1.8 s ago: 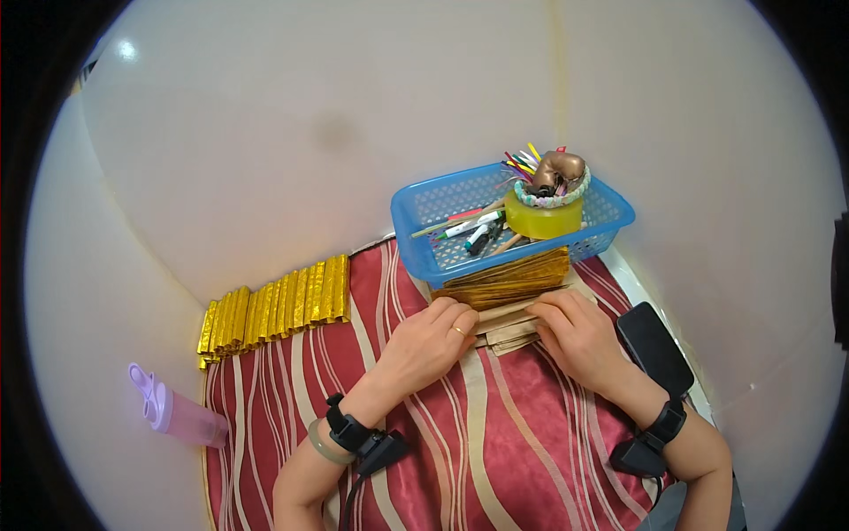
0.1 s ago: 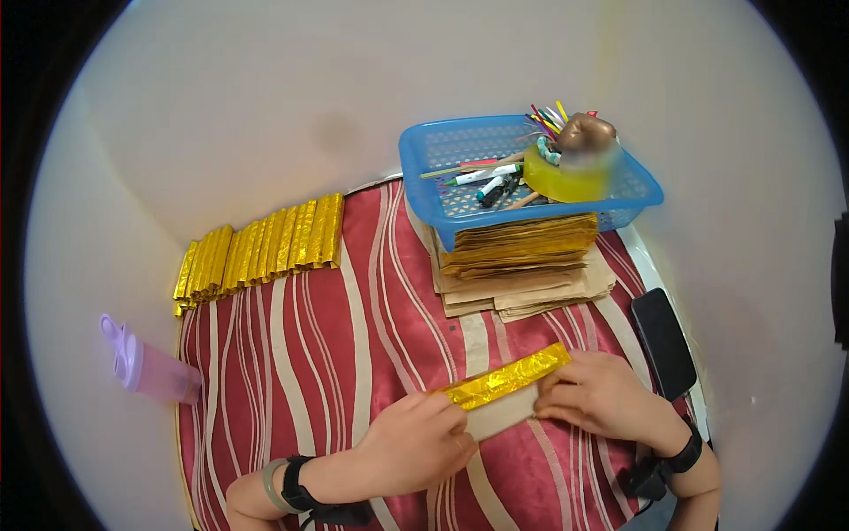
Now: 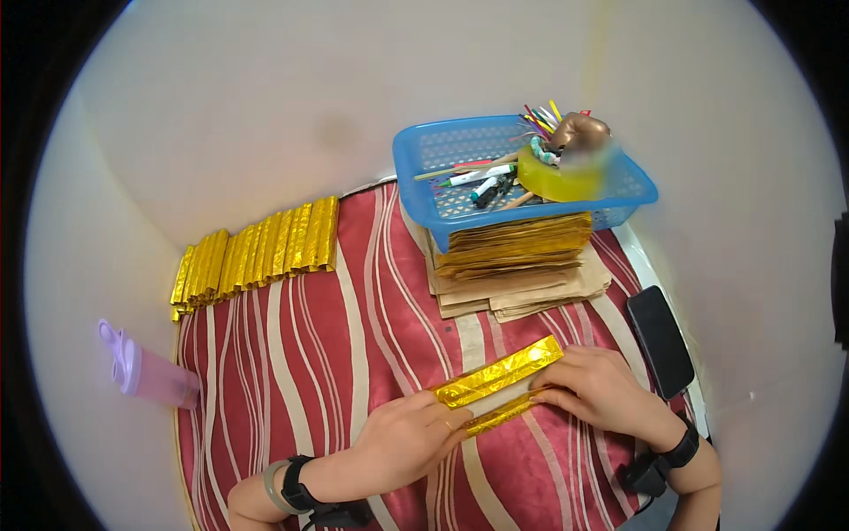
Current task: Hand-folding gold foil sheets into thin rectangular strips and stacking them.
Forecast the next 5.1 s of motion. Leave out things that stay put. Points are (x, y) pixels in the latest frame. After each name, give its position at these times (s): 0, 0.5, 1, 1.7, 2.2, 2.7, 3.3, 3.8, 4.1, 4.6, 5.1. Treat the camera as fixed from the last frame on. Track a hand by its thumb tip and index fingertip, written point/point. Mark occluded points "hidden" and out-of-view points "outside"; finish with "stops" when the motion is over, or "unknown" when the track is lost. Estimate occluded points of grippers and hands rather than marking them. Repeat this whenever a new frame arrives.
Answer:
gold foil paper sheet: (499, 389) (482, 372) (481, 378) (522, 409) (504, 452) (497, 440) (495, 423) (491, 427) (492, 426) (493, 424) (500, 395)
left hand: (466, 437)/(469, 421) (459, 444)/(486, 424) (445, 455)/(471, 431) (472, 433)/(482, 390) (453, 415)/(480, 404) (457, 437)/(465, 414) (467, 484)/(462, 458) (455, 476)/(493, 461) (464, 468)/(462, 445) (462, 493)/(463, 469) (437, 446)/(455, 429)
right hand: (540, 406)/(544, 388) (516, 424)/(520, 403) (538, 396)/(548, 377) (514, 503)/(502, 497) (528, 412)/(517, 378) (534, 444)/(515, 398) (543, 442)/(547, 423) (533, 434)/(520, 405) (541, 432)/(522, 398) (547, 435)/(536, 416) (561, 390)/(546, 375)

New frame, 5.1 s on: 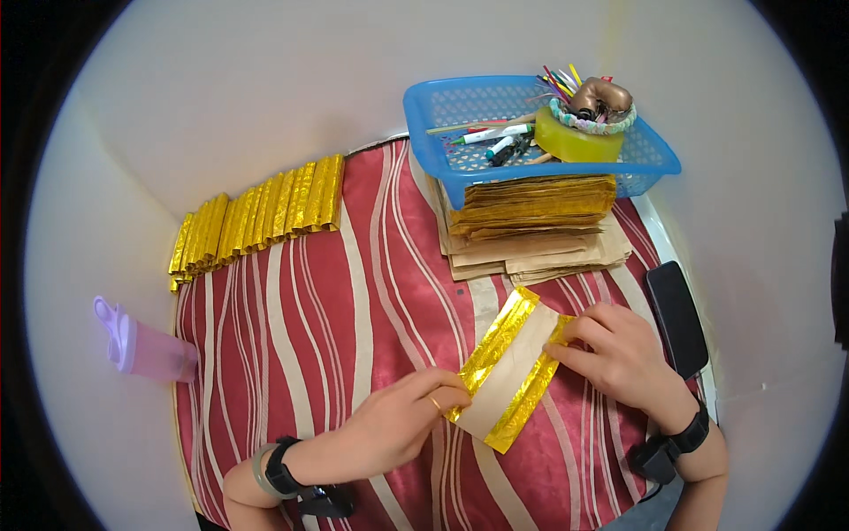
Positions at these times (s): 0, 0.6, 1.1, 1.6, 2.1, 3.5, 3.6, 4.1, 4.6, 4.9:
gold foil paper sheet: (512, 368) (501, 355) (480, 350) (486, 352) (482, 350) (491, 409) (492, 401) (488, 393) stops
left hand: (444, 421)/(464, 403) (442, 415)/(458, 397) (456, 432)/(459, 409) (454, 435)/(457, 425) (454, 430)/(463, 417) (441, 370)/(455, 354) (436, 362)/(452, 348) (457, 422)/(447, 351) (459, 448)/(464, 427) (471, 460)/(461, 436)
right hand: (576, 365)/(561, 349) (545, 412)/(528, 388) (549, 423)/(529, 412) (536, 427)/(529, 411) (538, 418)/(521, 411) (521, 408)/(505, 356) (519, 394)/(505, 347) (530, 422)/(510, 338) (534, 438)/(527, 384) (545, 451)/(536, 421)

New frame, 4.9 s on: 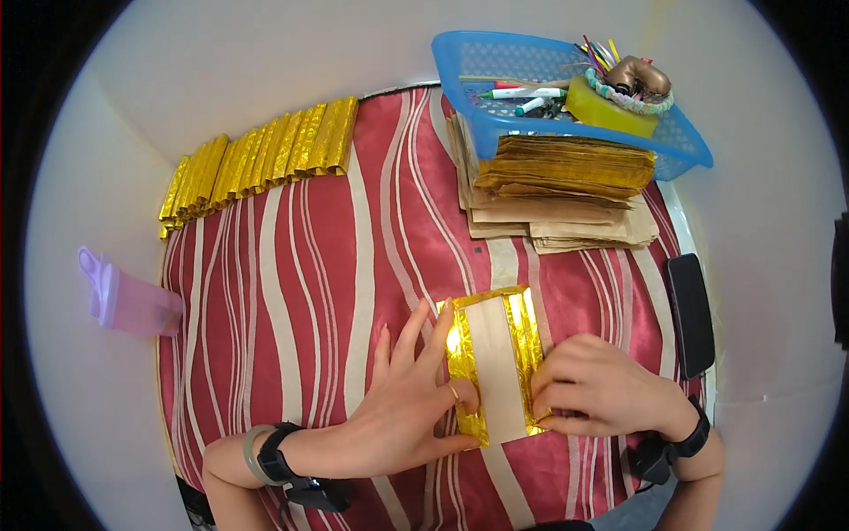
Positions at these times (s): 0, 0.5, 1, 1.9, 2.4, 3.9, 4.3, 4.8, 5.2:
gold foil paper sheet: (494, 366) (495, 362) (500, 364) (505, 343) (507, 322) stops
left hand: (470, 437)/(463, 410) (473, 445)/(464, 405) (465, 427)/(460, 400) (446, 404)/(453, 392) (452, 390)/(458, 370) (444, 366)/(444, 354) (442, 372)/(446, 358) (453, 389)/(505, 367) (458, 395)/(496, 359)
right hand: (548, 434)/(544, 402) (553, 427)/(551, 410) (545, 407)/(531, 316) (579, 354)/(567, 327) (576, 357)/(578, 346) (561, 352)/(577, 340) (562, 355)/(584, 341) (568, 381)/(553, 355) (575, 394)/(568, 348)

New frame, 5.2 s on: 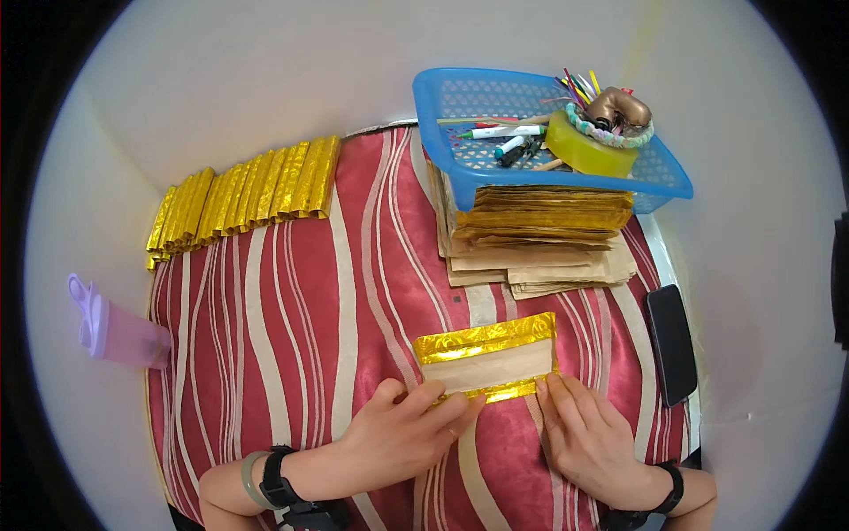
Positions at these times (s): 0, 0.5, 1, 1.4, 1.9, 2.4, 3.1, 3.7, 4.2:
left hand: (441, 433)/(476, 398) (408, 431)/(427, 411) (428, 414)/(435, 406) (423, 420)/(425, 412) (423, 423)/(429, 414) (423, 362)/(419, 354) (416, 360)/(416, 338) (415, 360)/(424, 347) (442, 393)/(454, 377)
right hand: (555, 427)/(547, 385) (569, 418)/(558, 381) (566, 406)/(556, 384) (551, 405)/(560, 387) (549, 399)/(561, 384) (552, 349)/(550, 340) (541, 341)/(547, 326) (563, 353)/(561, 342) (554, 368)/(542, 352)

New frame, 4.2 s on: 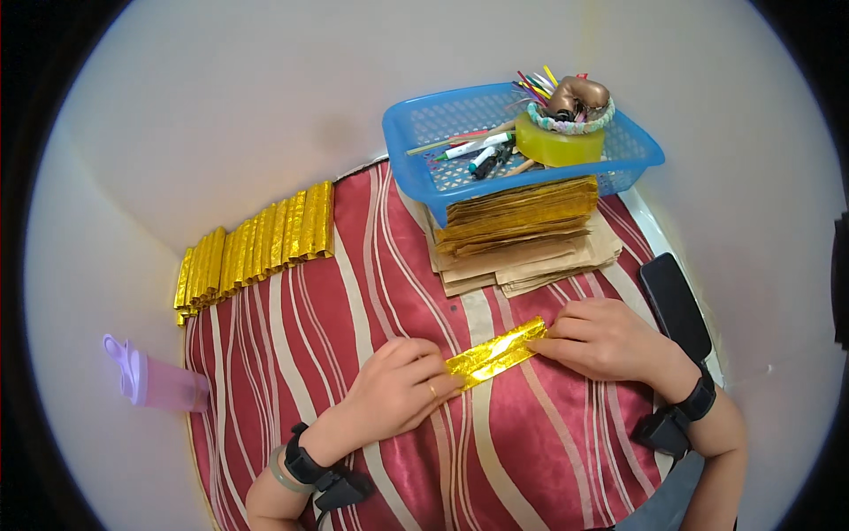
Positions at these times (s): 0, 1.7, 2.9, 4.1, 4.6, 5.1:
gold foil paper sheet: (496, 353) (481, 357) (478, 356) (497, 350) (487, 339) (484, 353)
left hand: (456, 396)/(463, 380) (419, 405)/(453, 378) (409, 404)/(452, 382) (444, 385)/(443, 375) (423, 359)/(421, 356) (423, 352)/(416, 345)
right hand: (557, 357)/(542, 344) (531, 418)/(512, 349) (508, 438)/(489, 345) (547, 349)/(548, 317) (548, 369)/(531, 358) (548, 371)/(528, 355)

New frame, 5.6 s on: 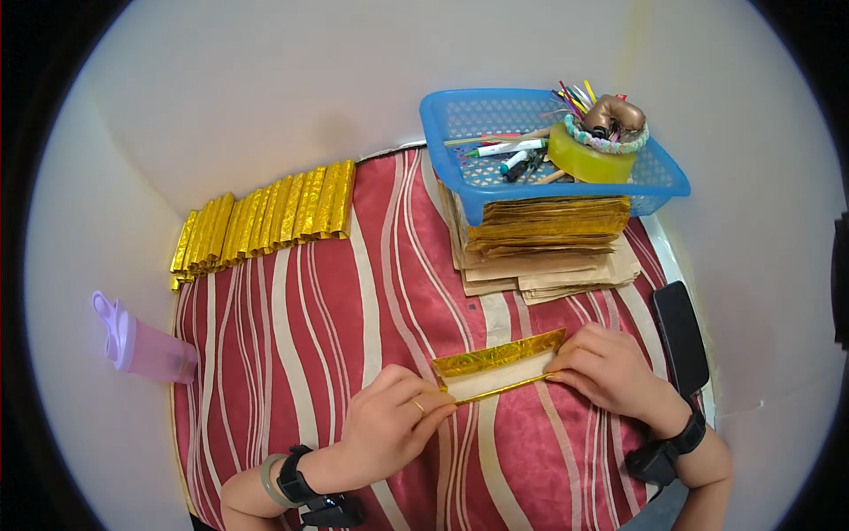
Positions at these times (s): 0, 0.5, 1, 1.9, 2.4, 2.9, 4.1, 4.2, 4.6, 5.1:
gold foil paper sheet: (499, 366) (496, 364) (498, 363) (503, 364) (503, 362) (500, 365) (532, 406) (522, 403) (499, 395) (502, 396)
left hand: (447, 413)/(449, 402) (447, 397)/(445, 390) (451, 399)/(447, 394) (452, 425)/(479, 388) (453, 427)/(479, 388) (441, 413)/(472, 385) (519, 442)/(520, 396) (502, 437)/(514, 394) (450, 395)/(483, 383) (444, 407)/(478, 388)
right hand: (552, 384)/(555, 371) (544, 368)/(561, 352) (545, 367)/(562, 351) (572, 402)/(551, 365) (578, 400)/(558, 362) (579, 397)/(558, 373) (549, 383)/(530, 359) (551, 379)/(534, 356) (551, 388)/(543, 369) (551, 379)/(548, 364)

